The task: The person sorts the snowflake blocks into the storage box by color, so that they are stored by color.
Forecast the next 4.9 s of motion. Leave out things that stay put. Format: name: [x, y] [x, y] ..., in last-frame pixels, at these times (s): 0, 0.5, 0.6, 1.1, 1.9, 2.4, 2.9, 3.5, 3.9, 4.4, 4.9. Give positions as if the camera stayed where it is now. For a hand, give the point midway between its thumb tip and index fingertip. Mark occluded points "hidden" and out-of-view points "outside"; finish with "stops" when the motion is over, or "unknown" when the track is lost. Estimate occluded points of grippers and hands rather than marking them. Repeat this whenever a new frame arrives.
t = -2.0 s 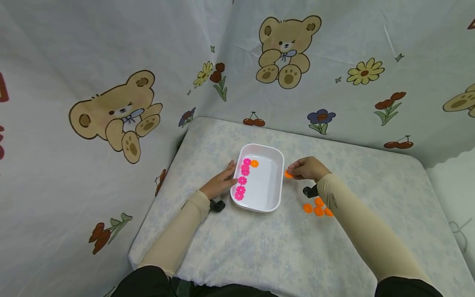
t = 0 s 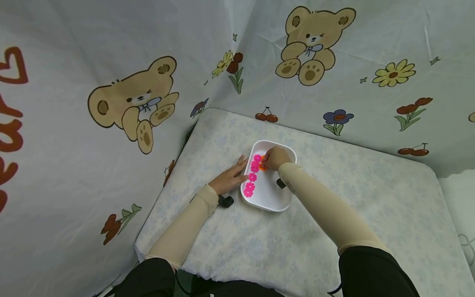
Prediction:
orange snowflake block: [330, 206] [330, 206] [330, 206] [330, 206] [330, 206] [330, 206] [330, 206] [330, 207] [330, 204] [311, 193] [303, 185]
right hand: [266, 165] [269, 164] [271, 164] [277, 164] [299, 169] [319, 187] [333, 205] [333, 205] [333, 204] [313, 190] [305, 181]

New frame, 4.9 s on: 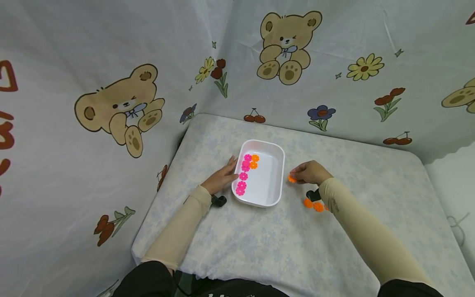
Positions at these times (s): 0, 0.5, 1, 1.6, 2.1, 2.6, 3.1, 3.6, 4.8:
orange snowflake block: [292, 179] [280, 169] [250, 167] [252, 172] stops
right hand: [293, 176] [281, 166] [253, 164] [255, 170] [253, 171] [260, 168] [276, 168] [302, 182] [333, 208]

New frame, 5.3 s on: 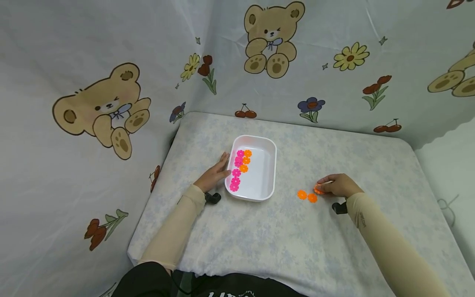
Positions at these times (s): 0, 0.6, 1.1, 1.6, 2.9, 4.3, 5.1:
orange snowflake block: [318, 190] [292, 180] [275, 170] [244, 169] [244, 175] stops
orange snowflake block: [312, 198] [312, 198] [312, 198] [312, 198] [312, 198] [312, 196] [294, 186]
right hand: [321, 188] [294, 178] [276, 167] [248, 167] [265, 169] [315, 195] [296, 184]

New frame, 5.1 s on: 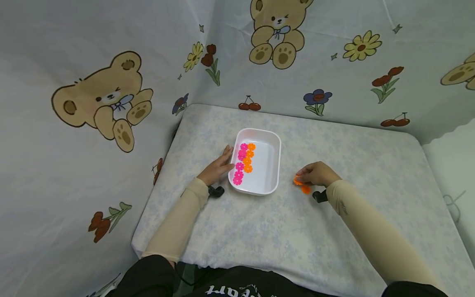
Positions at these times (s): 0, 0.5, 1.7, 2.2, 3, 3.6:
orange snowflake block: [298, 181] [288, 178] [282, 167] [249, 170] [246, 175] [247, 175]
right hand: [300, 178] [290, 176] [284, 164] [252, 169] [249, 171] [305, 180]

